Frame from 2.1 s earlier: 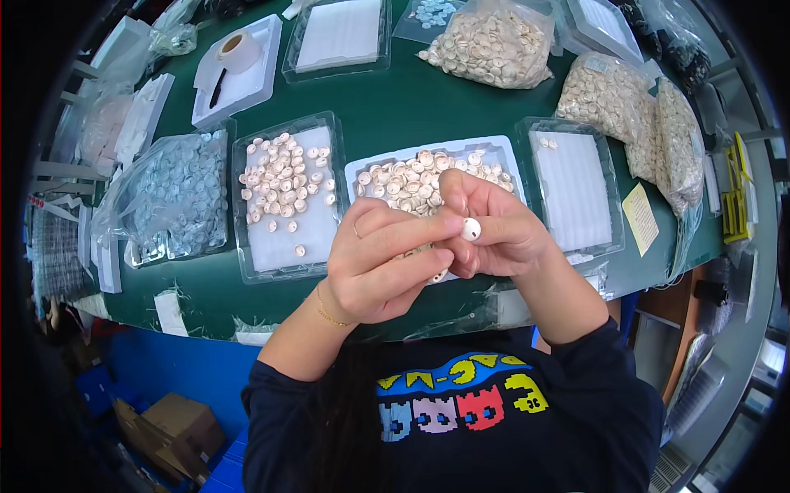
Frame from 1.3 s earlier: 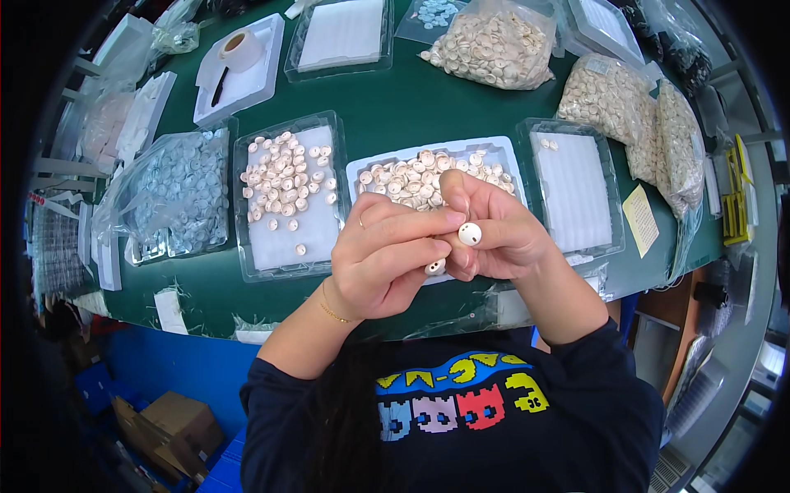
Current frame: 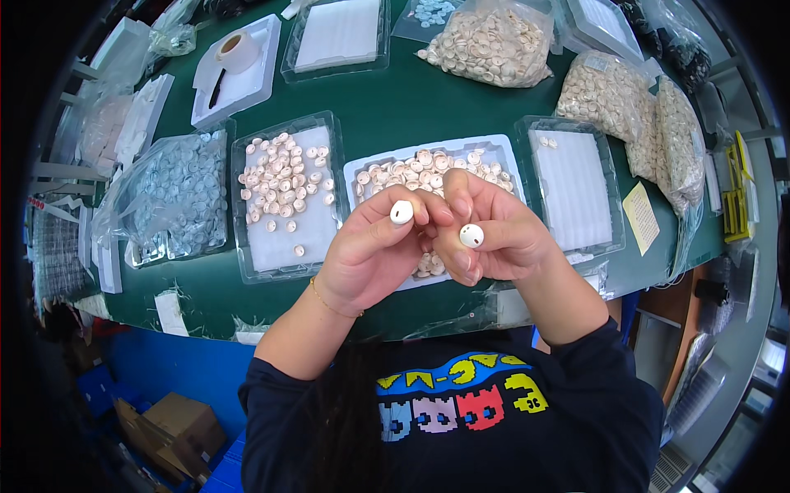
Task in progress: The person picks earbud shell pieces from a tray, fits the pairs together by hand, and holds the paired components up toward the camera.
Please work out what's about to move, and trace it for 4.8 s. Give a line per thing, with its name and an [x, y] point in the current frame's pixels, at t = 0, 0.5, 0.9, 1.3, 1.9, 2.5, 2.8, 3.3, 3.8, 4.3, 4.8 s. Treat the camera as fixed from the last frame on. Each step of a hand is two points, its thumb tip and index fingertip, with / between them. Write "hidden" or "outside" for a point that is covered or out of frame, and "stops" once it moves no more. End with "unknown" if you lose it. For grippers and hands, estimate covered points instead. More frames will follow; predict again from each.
white earbud shell: [470, 235] [483, 179] [471, 199] [511, 151] [570, 146] [555, 145] stops
white earbud shell: [401, 212] [415, 214] [431, 212] hidden hidden [442, 156] [425, 195] [424, 217] [428, 232] [427, 243] [433, 232]
left hand: [400, 214]/[420, 223] [409, 212]/[422, 229] [426, 213]/[442, 226] [437, 207]/[452, 212] unknown
right hand: [471, 230]/[468, 207] [484, 176]/[468, 161] [458, 202]/[435, 194] [517, 163]/[508, 143] [572, 155]/[565, 134] [446, 161]/[425, 133] [426, 201]/[423, 130] [442, 221]/[457, 155] [437, 248]/[449, 153] [434, 253]/[433, 231] [447, 230]/[435, 217]

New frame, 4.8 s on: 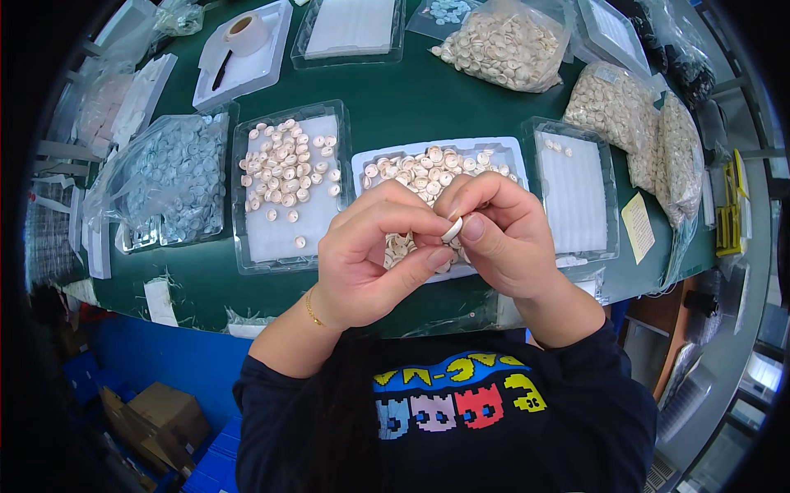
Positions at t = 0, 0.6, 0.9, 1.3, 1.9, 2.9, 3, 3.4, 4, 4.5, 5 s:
white earbud shell: [452, 229] [448, 228] [449, 225] [445, 224] [447, 221] [442, 215] [440, 214] [438, 211] hidden hidden hidden
left hand: [445, 253]/[445, 228] [439, 249]/[443, 226] [432, 242]/[444, 227] [422, 233]/[438, 225] [428, 233]/[442, 224] [432, 232]/[433, 231] [434, 232]/[431, 233] [434, 224]/[427, 219] [337, 176]/[335, 163] [401, 215]/[401, 206] [416, 188]/[422, 180]
right hand: [467, 228]/[455, 214] [466, 232]/[459, 217] [462, 235]/[455, 209] [448, 246]/[438, 203] [451, 234]/[444, 201] [453, 224]/[434, 204] [452, 224]/[434, 207] [450, 219]/[434, 207] [461, 186]/[460, 184] [449, 198]/[449, 190] [452, 176]/[446, 170]

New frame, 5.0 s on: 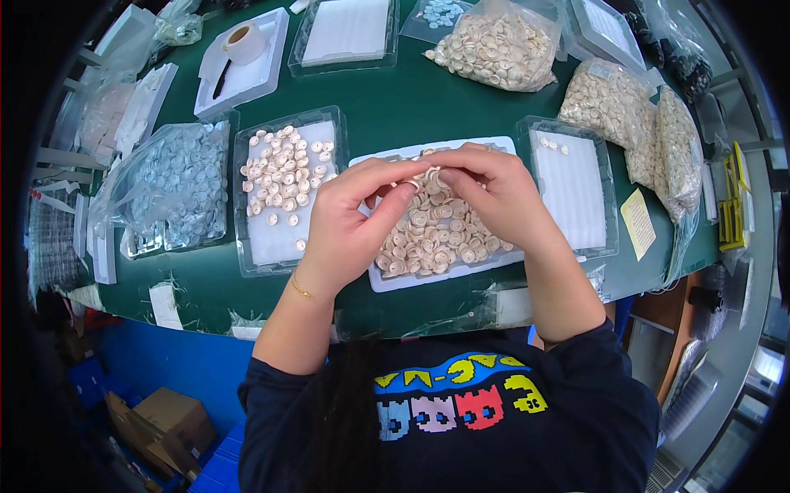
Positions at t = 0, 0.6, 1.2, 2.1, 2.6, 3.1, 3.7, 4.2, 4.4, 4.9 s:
white earbud shell: [412, 184] [416, 204] [421, 215] [423, 218] [411, 212] [405, 209] [420, 202] hidden hidden hidden
white earbud shell: [434, 176] [448, 207] [444, 214] [445, 217] [458, 211] [457, 215] [458, 192] hidden hidden hidden
left hand: [410, 189]/[416, 181] [409, 212]/[418, 188] [420, 225]/[418, 205] [419, 227]/[408, 212] [407, 210]/[419, 205] [404, 208]/[421, 209] [413, 198]/[436, 189] [340, 157]/[342, 151] [417, 213]/[410, 205] [389, 176]/[401, 166]
right hand: [446, 177]/[441, 171] [454, 211]/[435, 194] [448, 222]/[447, 193] [445, 225]/[448, 198] [461, 206]/[450, 188] [457, 211]/[449, 193] [461, 190]/[456, 177] [455, 202]/[450, 198] [452, 209]/[450, 202] [450, 192]/[440, 185]

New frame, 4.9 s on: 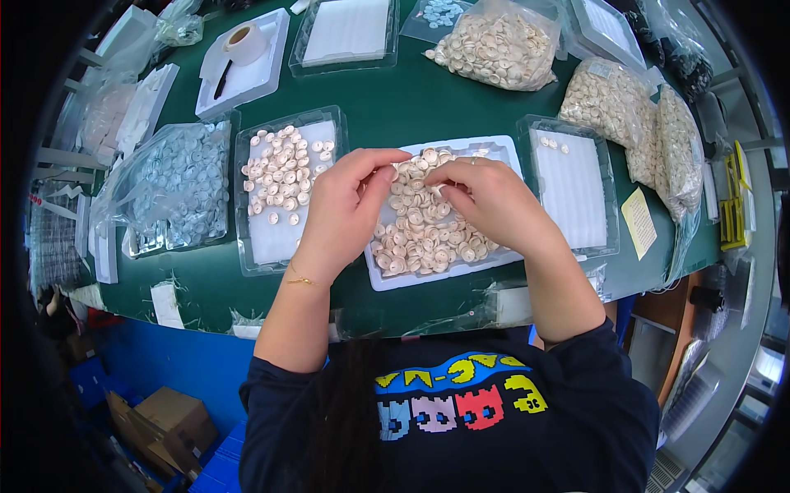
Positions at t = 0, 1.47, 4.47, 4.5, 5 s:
white earbud shell: [394, 173] [422, 213] hidden hidden hidden
white earbud shell: hidden hidden [411, 185] [410, 186] [417, 205]
white earbud shell: hidden hidden [443, 182] [444, 184] [442, 207]
left hand: [388, 176]/[400, 166] [419, 222]/[415, 196] [402, 184]/[406, 174] [404, 187]/[408, 175] [415, 218]/[411, 197]

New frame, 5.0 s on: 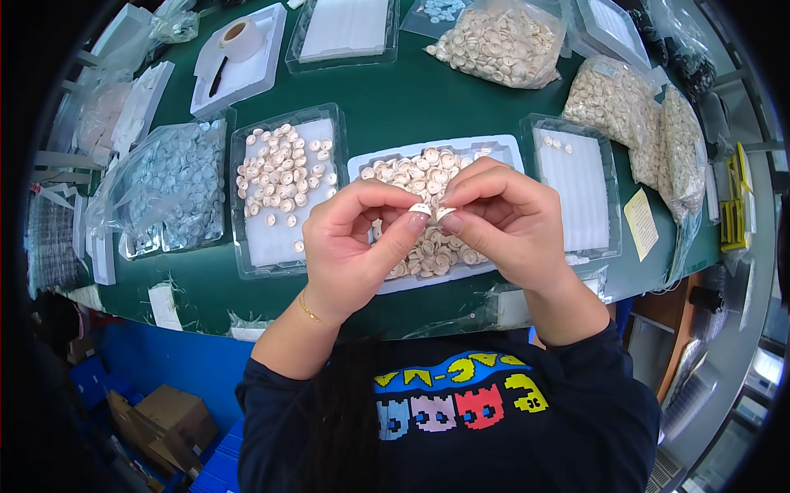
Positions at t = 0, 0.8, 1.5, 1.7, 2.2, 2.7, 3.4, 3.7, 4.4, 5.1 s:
white earbud shell: [420, 210] [414, 215] [405, 202] [425, 206] hidden hidden hidden hidden hidden hidden
white earbud shell: [446, 213] [462, 213] [471, 201] [455, 196] hidden hidden hidden hidden hidden hidden
white earbud shell: hidden hidden hidden hidden hidden [408, 180] [425, 220] [426, 221] [424, 230] [419, 236]
white earbud shell: hidden hidden hidden hidden hidden [430, 180] [446, 222] [446, 219] [449, 228] [448, 253]
left hand: [417, 223]/[413, 201] [412, 215]/[419, 210] [398, 202]/[418, 208] [416, 200]/[438, 189] [322, 156]/[326, 146] [398, 196]/[399, 190] [422, 232]/[417, 211] [422, 227]/[412, 216] [416, 230]/[407, 219] [413, 233]/[405, 223]
right hand: [450, 221]/[446, 202] [462, 208]/[454, 194] [473, 199]/[454, 181] [463, 190]/[454, 172] [456, 198]/[449, 197] [446, 185]/[435, 180] [450, 229]/[444, 207] [449, 227]/[453, 206] [454, 229]/[450, 207] [460, 252]/[439, 243]

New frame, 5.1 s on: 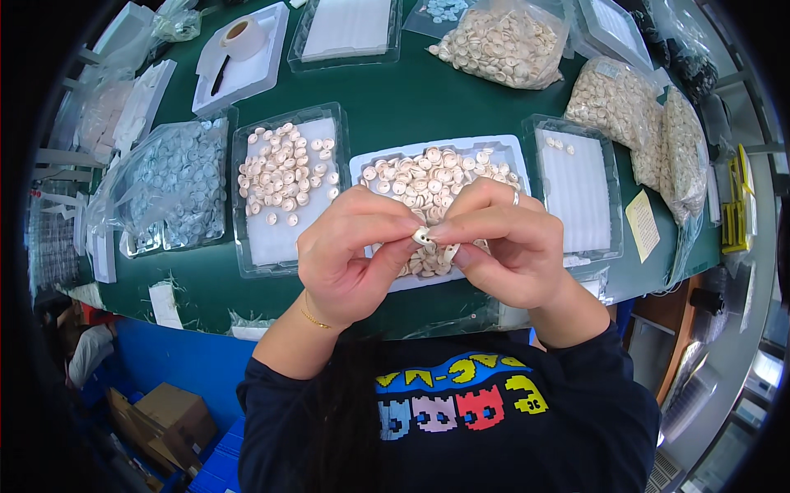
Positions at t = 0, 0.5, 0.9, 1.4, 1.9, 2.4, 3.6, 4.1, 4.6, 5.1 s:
white earbud shell: [422, 235] [420, 232] [411, 225] [404, 217] [409, 218] [411, 216] [386, 200] hidden hidden hidden
white earbud shell: [451, 253] [452, 256] [453, 259] [460, 232] [463, 224] [467, 222] [392, 184] hidden hidden hidden
left hand: [415, 233]/[408, 223] [415, 231]/[408, 221] [409, 230]/[391, 218] [405, 223]/[391, 210] [402, 217]/[406, 209] [408, 213]/[427, 219] [382, 182]/[407, 156] [394, 187]/[389, 183] [396, 197]/[398, 190] [406, 192]/[421, 177]
right hand: [462, 252]/[442, 243] [472, 260]/[443, 254] [469, 258]/[425, 238] [461, 237]/[451, 218] [466, 223]/[461, 200] [473, 217]/[459, 201] [462, 179]/[449, 169] [460, 207]/[455, 205] [452, 186]/[446, 181] [456, 179]/[443, 171]

